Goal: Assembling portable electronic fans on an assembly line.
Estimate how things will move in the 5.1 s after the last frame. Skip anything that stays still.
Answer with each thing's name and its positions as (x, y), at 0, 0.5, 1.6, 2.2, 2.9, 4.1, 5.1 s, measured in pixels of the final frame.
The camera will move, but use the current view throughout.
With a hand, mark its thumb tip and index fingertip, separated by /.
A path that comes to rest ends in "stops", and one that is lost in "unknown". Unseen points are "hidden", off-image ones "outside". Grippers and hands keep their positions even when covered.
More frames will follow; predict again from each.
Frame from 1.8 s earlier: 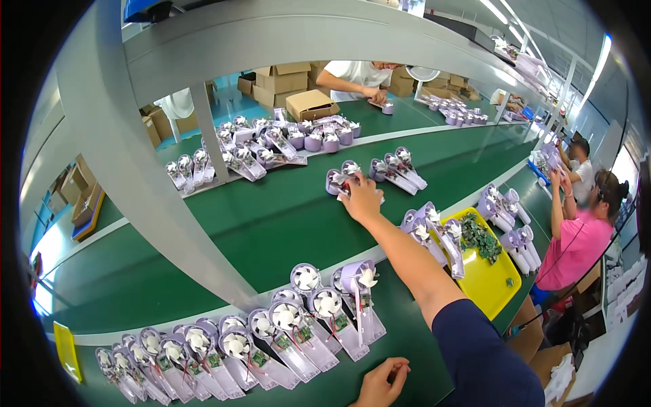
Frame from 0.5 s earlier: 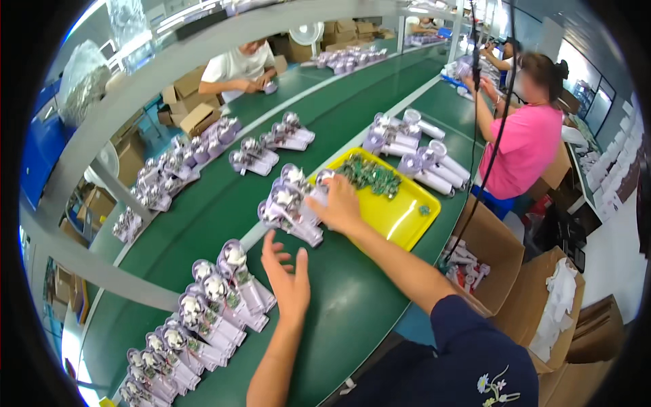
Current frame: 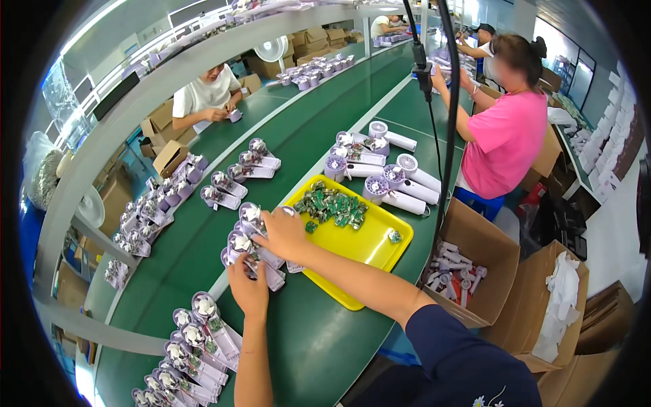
lilac handheld fan with open casing: (254, 259) (254, 260) (271, 358) (257, 363) (257, 363) (274, 386) (266, 398)
lilac handheld fan with open casing: (259, 226) (260, 224) (291, 274) (326, 355) (344, 346) (304, 365) (296, 370)
left hand: (260, 264)/(243, 255) (243, 250)/(241, 248) (258, 351)/(270, 353) (307, 360)/(305, 337) (319, 358)/(310, 335) (286, 384)/(259, 362) (247, 283)/(241, 274)
right hand: (255, 241)/(265, 219) (253, 210)/(269, 206) (281, 259)/(279, 255) (329, 347)/(323, 346) (338, 361)/(331, 349) (304, 381)/(290, 368) (246, 247)/(239, 238)

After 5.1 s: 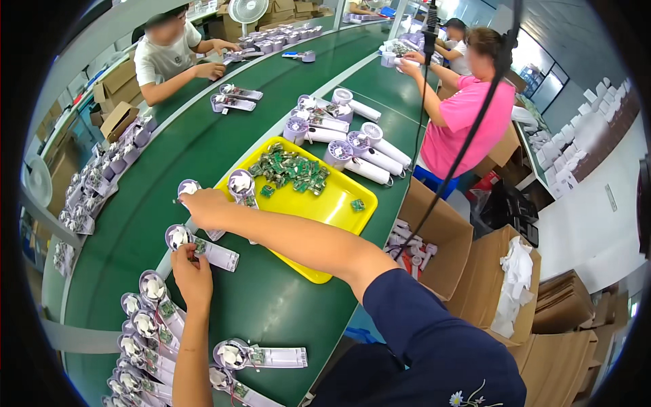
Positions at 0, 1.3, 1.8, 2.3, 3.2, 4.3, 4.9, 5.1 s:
lilac handheld fan with open casing: (200, 247) (251, 316) (241, 341) (230, 367) stops
lilac handheld fan with open casing: (200, 209) (262, 292) (252, 311) (244, 328) stops
lilac handheld fan with open casing: (245, 197) (245, 197) (245, 197) (245, 197) (261, 181) (270, 298) (277, 314) (277, 314)
left hand: (198, 256)/(192, 245) (259, 322)/(257, 321) (266, 351)/(249, 342) (229, 378)/(208, 369) (181, 389)/(182, 387) (178, 390)/(180, 387) outside outside
right hand: (196, 214)/(189, 203) (259, 303)/(258, 296) (253, 326)/(249, 321) (250, 204)/(265, 171) (267, 196)/(257, 176) (290, 312)/(270, 295) (307, 396)/(309, 333) outside/(310, 373)

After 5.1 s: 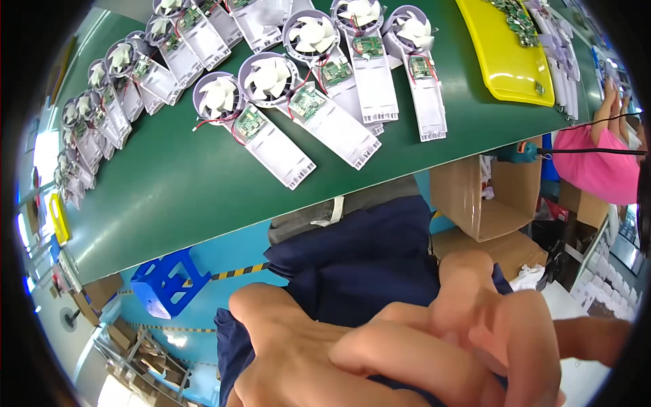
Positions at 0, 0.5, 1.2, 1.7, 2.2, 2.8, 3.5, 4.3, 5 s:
lilac handheld fan with open casing: (306, 104) (306, 104) (290, 112) (279, 116) (269, 119) stops
lilac handheld fan with open casing: (335, 71) (335, 71) (335, 71) (321, 75) (314, 82) (302, 84) stops
lilac handheld fan with open casing: (368, 51) (368, 51) (368, 51) (355, 63) (352, 78) (357, 87) stops
left hand: outside/(373, 401) (428, 324)/(464, 253) (370, 155)/(375, 112) (335, 171)/(351, 120) (315, 182)/(328, 137) (266, 399)/(207, 313) outside (425, 388)/(469, 406) (465, 204)/(474, 139)
right hand: (464, 238)/(479, 152) (502, 353)/(514, 354) (310, 323)/(319, 244) (352, 361)/(384, 252) (478, 338)/(541, 177) (592, 275)/(573, 186) unknown

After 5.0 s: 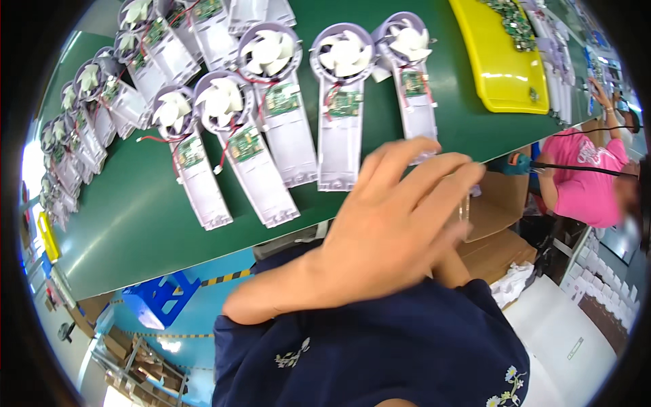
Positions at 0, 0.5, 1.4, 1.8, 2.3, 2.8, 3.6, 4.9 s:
lilac handheld fan with open casing: (413, 84) (412, 100) (413, 131) (421, 117) (436, 126) (435, 129) (455, 126) (436, 130)
left hand: (456, 235)/(472, 170) (419, 201)/(431, 169) (408, 209)/(426, 180) (409, 173)/(417, 117) (406, 170)/(421, 121) (401, 163)/(411, 116) (451, 170)/(406, 99) (431, 118)/(436, 111)
right hand: (422, 168)/(421, 160) (418, 215)/(414, 197) (423, 133)/(415, 118) (437, 126)/(428, 104) (457, 124)/(459, 116) (463, 118)/(462, 108) (476, 129)/(481, 119) (466, 126)/(469, 120)

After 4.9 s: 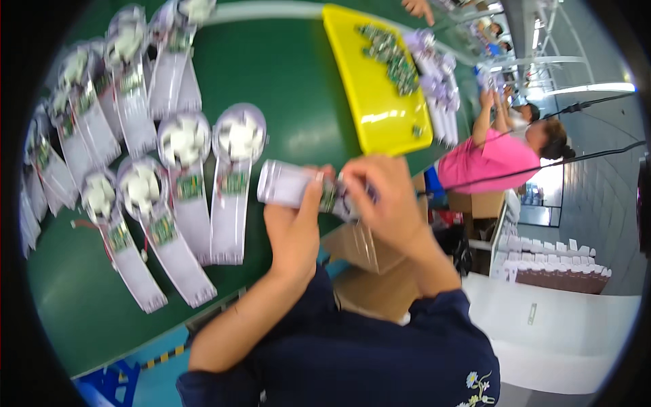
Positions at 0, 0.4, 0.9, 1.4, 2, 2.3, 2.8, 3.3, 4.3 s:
left hand: (314, 181)/(319, 174) (325, 192)/(313, 169) (326, 190)/(316, 167) (323, 194)/(314, 174) (327, 191)/(320, 171) (324, 192)/(318, 174) (323, 191)/(313, 171) (322, 193)/(310, 171) (327, 190)/(317, 171)
right hand: (346, 181)/(348, 175) (349, 186)/(347, 181) (342, 186)/(345, 181) (345, 194)/(342, 183) (341, 186)/(345, 183) (339, 187)/(342, 184) (324, 184)/(315, 166) (343, 176)/(340, 170) (342, 177)/(346, 171)

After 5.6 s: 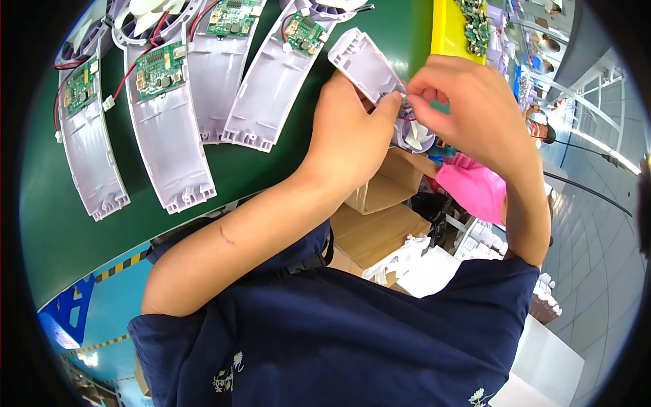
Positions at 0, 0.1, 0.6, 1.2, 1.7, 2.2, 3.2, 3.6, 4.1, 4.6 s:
lilac handheld fan with open casing: (297, 49) (297, 49) (297, 49) (297, 49) (297, 49) (297, 49) (302, 34) (325, 63) (345, 91) (347, 85)
lilac handheld fan with open casing: (387, 92) (386, 92) (385, 92) (387, 90) (387, 93) (377, 96) (428, 29) stops
left hand: (395, 96)/(389, 79) (397, 97)/(390, 80) (395, 109)/(391, 82) (394, 103)/(389, 78) (391, 107)/(384, 82) (390, 104)/(390, 84) (284, 78)/(295, 20) (281, 103)/(312, 64) (305, 123)/(336, 83) (328, 117)/(331, 62)
right hand: (422, 96)/(428, 98) (422, 95)/(429, 97) (425, 101)/(422, 94) (415, 97)/(419, 92) (407, 96)/(406, 93) (402, 101)/(402, 90) (313, 26)/(308, 12) (363, 47)/(355, 36) (375, 94)/(374, 82) (368, 84)/(371, 72)

